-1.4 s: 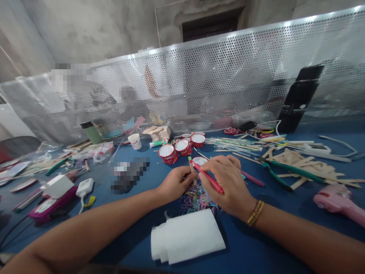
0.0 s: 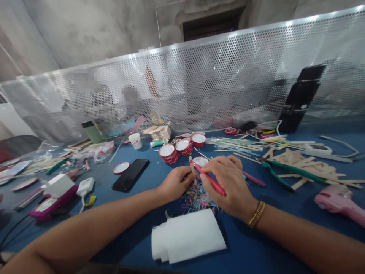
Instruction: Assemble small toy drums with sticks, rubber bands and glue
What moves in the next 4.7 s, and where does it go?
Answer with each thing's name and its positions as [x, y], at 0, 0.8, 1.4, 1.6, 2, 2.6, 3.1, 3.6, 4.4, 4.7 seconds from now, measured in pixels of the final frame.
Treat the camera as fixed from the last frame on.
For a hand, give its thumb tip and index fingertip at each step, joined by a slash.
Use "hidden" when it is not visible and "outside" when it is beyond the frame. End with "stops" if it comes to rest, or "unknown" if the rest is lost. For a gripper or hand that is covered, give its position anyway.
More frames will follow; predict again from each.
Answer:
wooden craft stick with colored tip: [193, 170] [193, 170] [193, 171] [193, 171] [193, 172] [193, 173] [197, 177] stops
left hand: [197, 174]/[196, 183] [197, 174]/[197, 182] [197, 174]/[196, 183] [197, 175]/[197, 184] [198, 176]/[198, 185] [196, 175]/[194, 177] [189, 181]/[188, 169] [138, 177]/[138, 164] [146, 169]/[142, 159] [145, 169]/[140, 155]
right hand: [204, 174]/[204, 175] [203, 173]/[202, 173] [204, 173]/[203, 174] [205, 174]/[203, 172] [206, 175]/[203, 172] [197, 178]/[196, 171] [197, 176]/[199, 176] stops

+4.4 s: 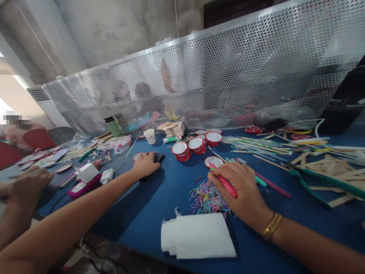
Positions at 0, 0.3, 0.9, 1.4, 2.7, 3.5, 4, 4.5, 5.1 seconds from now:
left hand: [159, 163]/[156, 153] [158, 163]/[154, 149] [149, 156]/[148, 147] [160, 163]/[156, 148] [155, 155]/[152, 146] [149, 133]/[145, 128] [141, 145]/[148, 142] [146, 141]/[150, 139] [198, 190]/[203, 176]

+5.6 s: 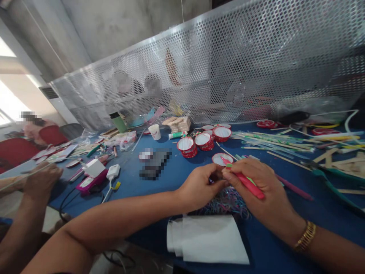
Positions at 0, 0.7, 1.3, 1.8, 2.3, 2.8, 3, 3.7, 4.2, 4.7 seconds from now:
pink marker pen: [244, 180] [253, 173] [247, 190] [246, 190] [244, 189] [245, 189] [246, 188] [245, 192] [248, 188] [244, 191]
left hand: [230, 182]/[228, 181] [230, 180]/[226, 183] [228, 180]/[221, 187] stops
right hand: [226, 176]/[226, 175] [241, 167]/[237, 160] [235, 180]/[237, 183] [234, 180]/[234, 184] [233, 181]/[233, 183] [234, 180]/[234, 183] [236, 178]/[235, 182] [233, 181]/[235, 185] [237, 179]/[236, 182] [232, 181]/[235, 185]

